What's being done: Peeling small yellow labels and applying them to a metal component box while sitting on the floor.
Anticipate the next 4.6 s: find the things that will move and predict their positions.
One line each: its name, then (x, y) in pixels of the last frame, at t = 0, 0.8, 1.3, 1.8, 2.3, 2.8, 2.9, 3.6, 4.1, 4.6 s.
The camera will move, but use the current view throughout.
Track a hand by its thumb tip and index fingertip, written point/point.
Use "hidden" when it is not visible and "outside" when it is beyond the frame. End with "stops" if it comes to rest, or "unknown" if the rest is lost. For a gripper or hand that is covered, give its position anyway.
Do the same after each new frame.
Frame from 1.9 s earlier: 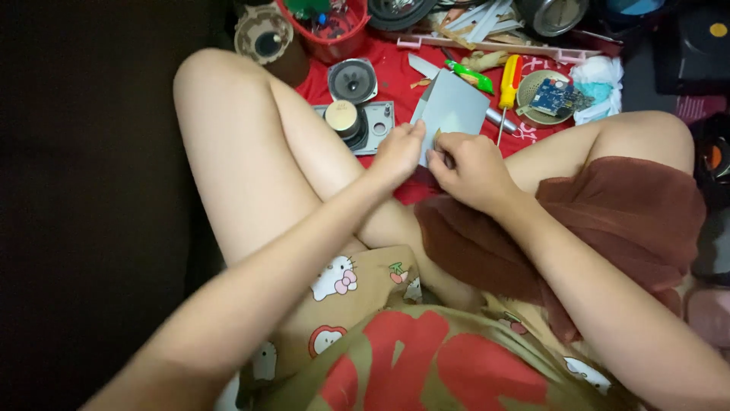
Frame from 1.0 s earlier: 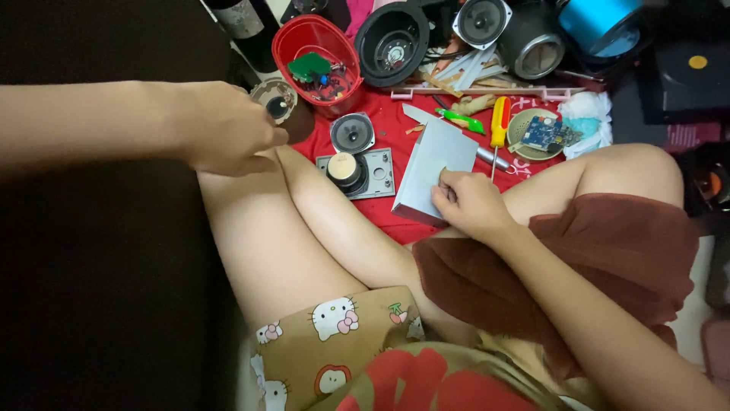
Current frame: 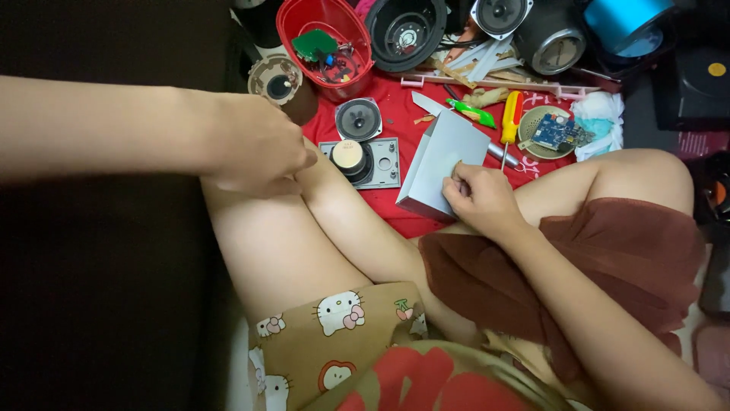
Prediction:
gray metal box: (444, 162) (436, 161) (441, 160) (443, 161) (439, 160) (438, 158) (446, 153) (448, 150) (441, 146) (442, 147)
black and yellow sandpaper piece: (459, 174) (451, 157) (452, 155) (454, 157) (455, 156) (443, 158) (437, 163) (462, 138) (451, 138) (444, 142)
left hand: (291, 186)/(271, 166) (252, 224)/(304, 161) (272, 221)/(325, 173) (254, 211)/(301, 158) (242, 195)/(292, 141) (233, 196)/(264, 151) (251, 195)/(278, 156) (428, 141)/(420, 159) (419, 149)/(423, 162) (418, 149)/(421, 165)
right hand: (448, 185)/(460, 196) (440, 168)/(456, 178) (449, 165)/(455, 170) (458, 169)/(460, 166) (460, 167)/(461, 164) (447, 173)/(449, 168) (443, 175)/(444, 170) (453, 155)/(463, 156) (441, 139)/(452, 144) (437, 146)/(450, 150)

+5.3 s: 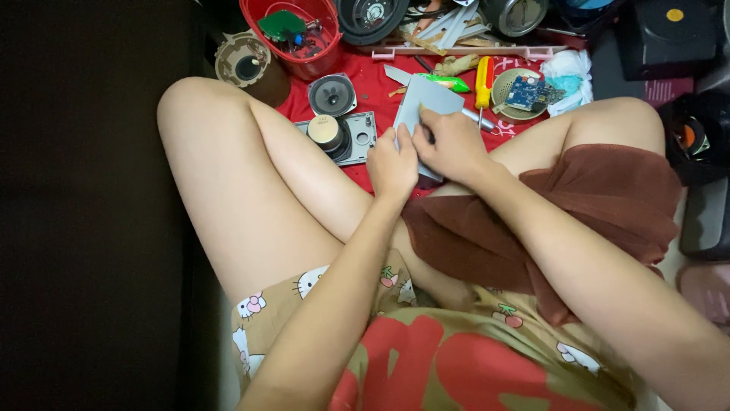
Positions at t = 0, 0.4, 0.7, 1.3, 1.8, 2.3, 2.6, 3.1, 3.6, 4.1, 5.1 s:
black and yellow sandpaper piece: (424, 120) (434, 119) (436, 117) (441, 121) (448, 114) (432, 119) (432, 122) (429, 123) (431, 122) (430, 121) (439, 119)
right hand: (415, 130)/(428, 138) (426, 127)/(437, 135) (429, 122)/(441, 131) (436, 128)/(448, 139) (443, 120)/(452, 132) (429, 129)/(446, 143) (430, 136)/(446, 149) (427, 138)/(444, 151) (428, 136)/(444, 151) (425, 136)/(441, 150) (432, 133)/(447, 147)

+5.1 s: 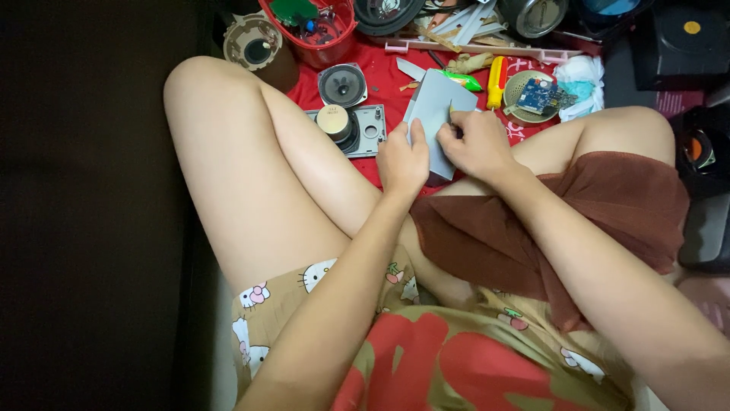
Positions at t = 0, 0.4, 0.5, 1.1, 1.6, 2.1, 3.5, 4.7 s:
black and yellow sandpaper piece: (452, 116) (436, 125) (439, 121) (439, 121) (454, 115) (456, 112) (446, 110) (450, 120)
right hand: (444, 131)/(458, 145) (430, 139)/(448, 153) (433, 136)/(450, 149) (433, 135)/(450, 148) (446, 128)/(458, 142) (449, 125)/(460, 138) (442, 120)/(456, 132) (445, 130)/(458, 141)

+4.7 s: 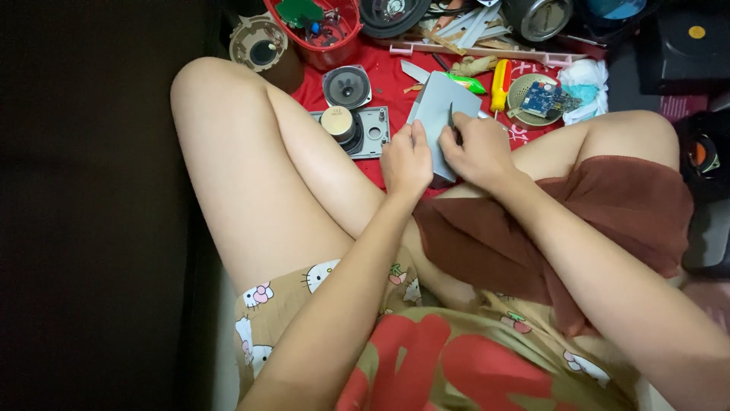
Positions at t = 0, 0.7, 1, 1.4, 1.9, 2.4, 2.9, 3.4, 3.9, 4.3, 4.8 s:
black and yellow sandpaper piece: (452, 119) (448, 126) (463, 117) (463, 118) (458, 97) (432, 102) (451, 75) (433, 69) (404, 90) (415, 76) (461, 80)
right hand: (447, 129)/(460, 140) (447, 139)/(457, 148) (458, 129)/(468, 141) (457, 128)/(467, 141) (457, 107)/(463, 103) (439, 111)/(438, 108) (460, 96)/(455, 74) (437, 80)/(432, 64) (419, 103)/(409, 91) (428, 93)/(422, 79) (461, 87)/(462, 79)

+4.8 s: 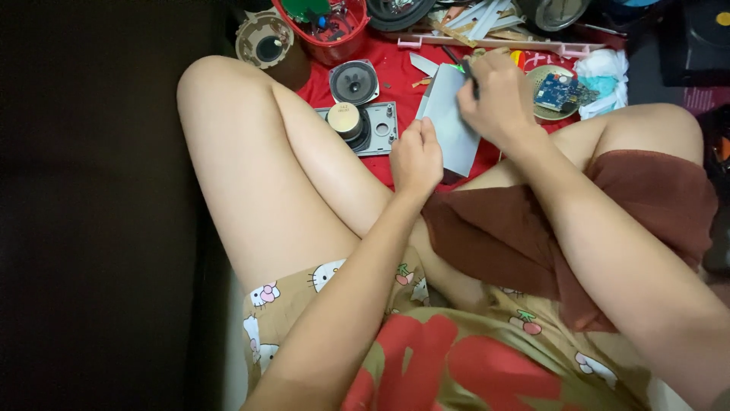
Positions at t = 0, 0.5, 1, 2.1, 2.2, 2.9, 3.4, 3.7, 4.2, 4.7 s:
black and yellow sandpaper piece: (470, 75) (481, 87) (465, 104) (473, 119) (472, 122) (449, 121) (466, 113) (463, 109) (456, 125) (433, 117)
left hand: (425, 122)/(429, 140) (424, 117)/(433, 138) (422, 117)/(430, 137) (421, 114)/(430, 126) (421, 114)/(430, 127) (422, 115)/(431, 128) (422, 114)/(433, 129) (419, 114)/(431, 129) (420, 114)/(433, 128) (424, 107)/(433, 130)
right hand: (470, 83)/(471, 75) (477, 94)/(483, 99) (458, 111)/(469, 119) (466, 133)/(481, 145) (466, 137)/(480, 148) (442, 133)/(458, 139) (453, 116)/(465, 123) (455, 116)/(466, 128) (445, 125)/(453, 138) (432, 131)/(438, 137)

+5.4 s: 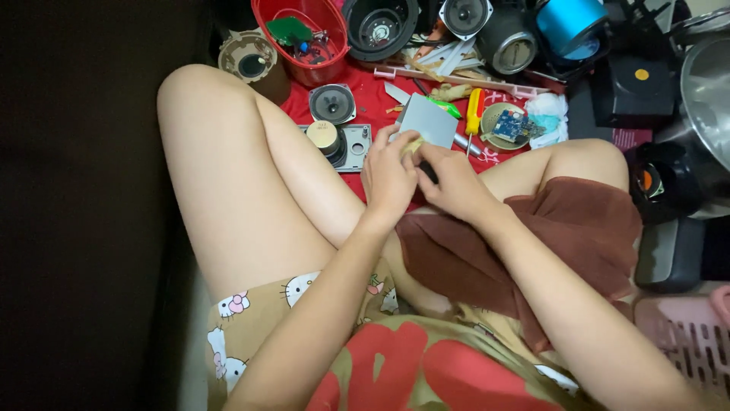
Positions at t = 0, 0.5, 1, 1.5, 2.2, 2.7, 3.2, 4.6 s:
gray metal box: (424, 135) (423, 140) (419, 140) (416, 148) (416, 146) (417, 141) (419, 140) (424, 140)
black and yellow sandpaper piece: (417, 154) (465, 148) (428, 158) (421, 167) (423, 154) (416, 161) (424, 153) (441, 143)
yellow sandpaper piece: hidden (425, 166) (414, 183) (410, 194) (401, 184) (402, 175) (412, 188) (425, 180)
left hand: (409, 155)/(416, 139) (425, 159)/(419, 155) (411, 175)/(404, 175) (404, 186)/(392, 186) (400, 174)/(386, 169) (402, 170)/(387, 166) (412, 179)/(398, 173) (419, 170)/(407, 168)
right hand: (417, 174)/(418, 167) (446, 146)/(452, 141) (431, 170)/(429, 161) (422, 184)/(431, 162) (424, 171)/(432, 168) (420, 175)/(428, 175) (425, 169)/(435, 170) (444, 159)/(453, 154)

